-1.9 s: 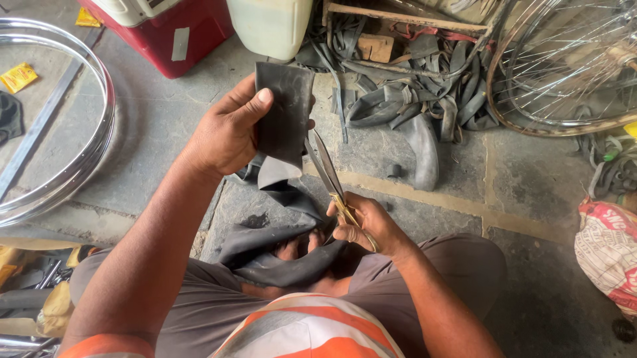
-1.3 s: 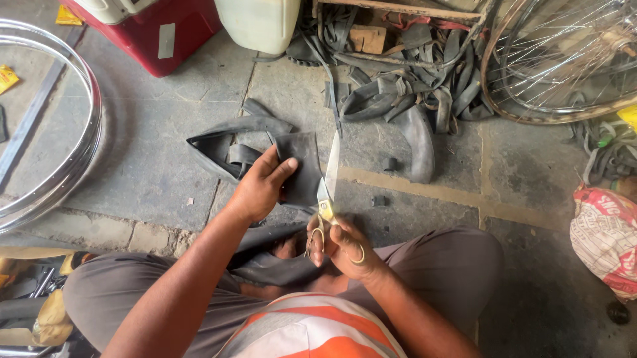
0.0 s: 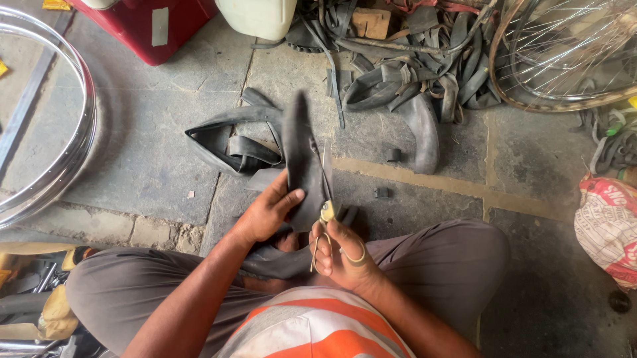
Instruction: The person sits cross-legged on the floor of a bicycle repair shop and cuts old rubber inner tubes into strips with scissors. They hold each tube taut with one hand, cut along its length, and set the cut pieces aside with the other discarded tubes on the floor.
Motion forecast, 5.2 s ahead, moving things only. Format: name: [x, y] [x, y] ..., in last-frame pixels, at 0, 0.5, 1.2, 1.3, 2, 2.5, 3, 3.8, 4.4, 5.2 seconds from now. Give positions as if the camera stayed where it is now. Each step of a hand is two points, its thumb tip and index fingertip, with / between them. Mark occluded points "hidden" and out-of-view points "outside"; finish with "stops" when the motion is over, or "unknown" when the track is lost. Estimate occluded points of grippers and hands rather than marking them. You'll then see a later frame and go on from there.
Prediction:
brass-handled scissors: [327, 210] [328, 210] [321, 215] [325, 212] [322, 217] [327, 212] [325, 212] [328, 212] [334, 207] [339, 203]
short wide piece of rubber inner tube: [303, 164] [305, 163] [307, 119] [306, 123] [279, 132] [299, 140] [293, 152] [301, 168] [315, 174] [319, 192]
left hand: [301, 190]/[303, 160] [303, 197]/[307, 173] [295, 109]/[300, 108] [296, 104]/[302, 113] [277, 137]/[289, 144] [301, 152]/[309, 156] [285, 150]/[298, 150] [295, 172]/[311, 176] [305, 184]/[320, 196] [311, 205]/[325, 214]
right hand: [334, 222]/[318, 236] [326, 223]/[320, 235] [317, 247]/[317, 245] [319, 242]/[322, 245] [328, 245]/[315, 242] [336, 244]/[312, 233] [334, 238]/[314, 236] [328, 236]/[314, 235] [329, 227]/[322, 229] [330, 219]/[330, 229]

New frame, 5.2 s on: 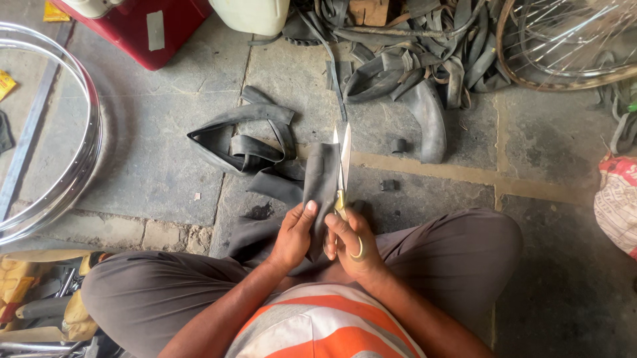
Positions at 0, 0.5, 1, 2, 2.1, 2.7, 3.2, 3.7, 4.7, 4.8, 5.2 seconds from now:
brass-handled scissors: [340, 199] [363, 181] [356, 181] [285, 214] [280, 238] [353, 166] [321, 154] stops
short wide piece of rubber inner tube: [320, 189] [307, 210] [279, 190] [281, 226] [293, 258] [223, 212] [224, 193] [243, 183] [230, 178] stops
small black rubber ring: [399, 145] [399, 145] [399, 145] [399, 145] [399, 145] [399, 145] [399, 145] [400, 142] [306, 138] [292, 146] [233, 204]
small black rubber offcut: [389, 185] [389, 185] [389, 185] [389, 185] [389, 185] [389, 185] [389, 185] [389, 185] [309, 155] [295, 159] hidden
left hand: [312, 203]/[327, 211] [297, 203]/[312, 207] [272, 194]/[275, 187] [274, 219]/[265, 186] [279, 250]/[288, 216] [208, 188]/[209, 190] [209, 209]/[213, 216] [243, 205]/[241, 211] [270, 178]/[258, 163] [270, 174]/[260, 163] [242, 195]/[246, 201]
right hand: [331, 217]/[332, 227] [344, 201]/[347, 205] [346, 202]/[356, 194] [300, 242]/[295, 223] [302, 258]/[290, 239] [349, 192]/[368, 179] [356, 161]/[355, 162] [397, 151]/[406, 132] [310, 161]/[314, 151] [301, 168]/[304, 157] [289, 195]/[282, 181]

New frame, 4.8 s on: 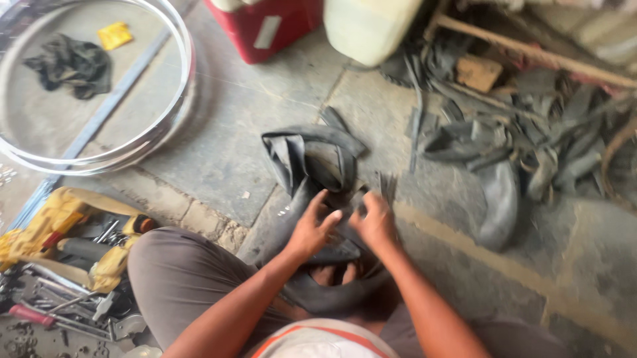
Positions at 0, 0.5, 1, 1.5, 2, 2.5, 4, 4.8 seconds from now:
short wide piece of rubber inner tube: [297, 204] [297, 204] [297, 204] [299, 206] [297, 207] [327, 176] [360, 253] [365, 195]
long black rubber inner tube: [326, 290] [326, 290] [326, 290] [334, 251] [351, 207] [402, 134] [397, 142] [397, 142]
small black rubber ring: [362, 192] [284, 230] hidden hidden hidden hidden hidden hidden
left hand: [331, 212]/[323, 195] [294, 217]/[295, 224] unknown
right hand: [358, 211]/[364, 202] [341, 238]/[338, 221] [347, 248]/[345, 235] [353, 241]/[363, 223] [378, 185]/[386, 189] [394, 167]/[396, 152] [375, 241]/[373, 232] [392, 210]/[387, 201]

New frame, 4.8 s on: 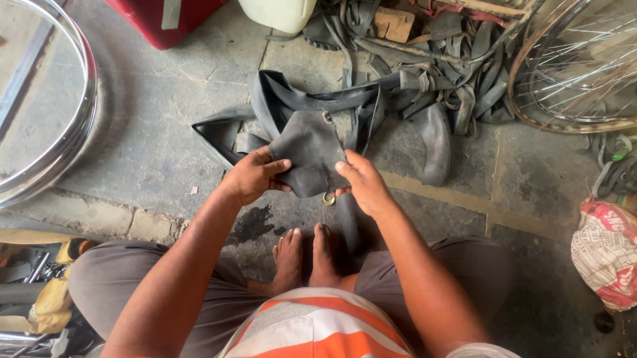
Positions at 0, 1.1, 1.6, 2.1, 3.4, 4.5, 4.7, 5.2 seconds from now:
brass-handled scissors: [329, 196] [329, 196] [339, 166] [307, 179] [214, 142] [225, 137] [229, 134] [235, 133]
short wide piece of rubber inner tube: [309, 154] [249, 140] [254, 155] [235, 121] [223, 60] [210, 68] [231, 76] [242, 83]
left hand: [288, 160]/[293, 155] [229, 151]/[232, 145] [248, 166]/[250, 160] [230, 132]/[227, 114] [232, 88]/[228, 68] [233, 101]/[211, 67] [241, 103]/[225, 70] [244, 102]/[245, 80]
right hand: [339, 166]/[333, 159] [396, 124]/[404, 100] [336, 192]/[342, 173] [289, 177]/[295, 180] [248, 180]/[263, 171] [263, 181]/[271, 169] [264, 179]/[273, 168] [266, 177]/[277, 166]

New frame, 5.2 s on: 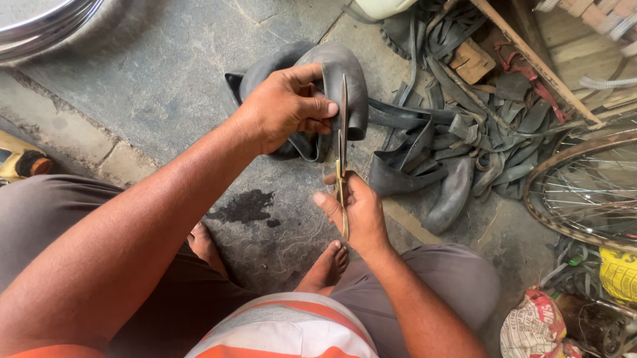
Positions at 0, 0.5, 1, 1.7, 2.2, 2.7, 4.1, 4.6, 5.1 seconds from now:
brass-handled scissors: [341, 167] [339, 167] [367, 158] [539, 13] [383, 89] [369, 121] [397, 132] [363, 248] [376, 248]
short wide piece of rubber inner tube: [340, 82] [333, 77] [320, 54] [423, 49] [342, 148] [334, 155] [343, 168] [355, 134] [394, 129]
left hand: [333, 105]/[339, 75] [328, 107]/[333, 71] [323, 86]/[317, 24] [341, 136]/[378, 61] [330, 154]/[343, 134] [317, 186]/[330, 147] [334, 174]/[347, 140] [344, 134]/[354, 111] [387, 162]/[385, 115]
right hand: [316, 196]/[328, 183] [314, 196]/[325, 185] [368, 165]/[342, 162] [467, 22]/[472, 25] [357, 118]/[365, 108] [344, 140]/[349, 136] [365, 155]/[381, 156] [348, 276]/[345, 259] [357, 272]/[356, 259]

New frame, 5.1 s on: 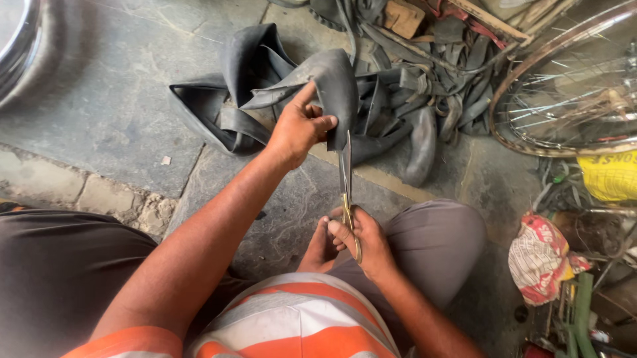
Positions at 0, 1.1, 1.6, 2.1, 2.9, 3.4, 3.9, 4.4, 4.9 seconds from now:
brass-handled scissors: [346, 201] [341, 193] [337, 196] [341, 186] [339, 189] [339, 188] [339, 188] [338, 190] [337, 194]
short wide piece of rubber inner tube: [330, 87] [336, 85] [336, 88] [343, 98] [345, 108] stops
left hand: [333, 120]/[320, 78] [325, 115]/[318, 70] [326, 118]/[316, 74] [331, 127]/[325, 84] [328, 131]/[330, 95] stops
right hand: [333, 226]/[333, 217] [328, 218]/[328, 208] [325, 220]/[325, 210] [321, 207]/[330, 199] [320, 211]/[327, 201] [321, 209]/[328, 204] [322, 209]/[328, 207] [322, 212]/[328, 212] [320, 215]/[328, 216]

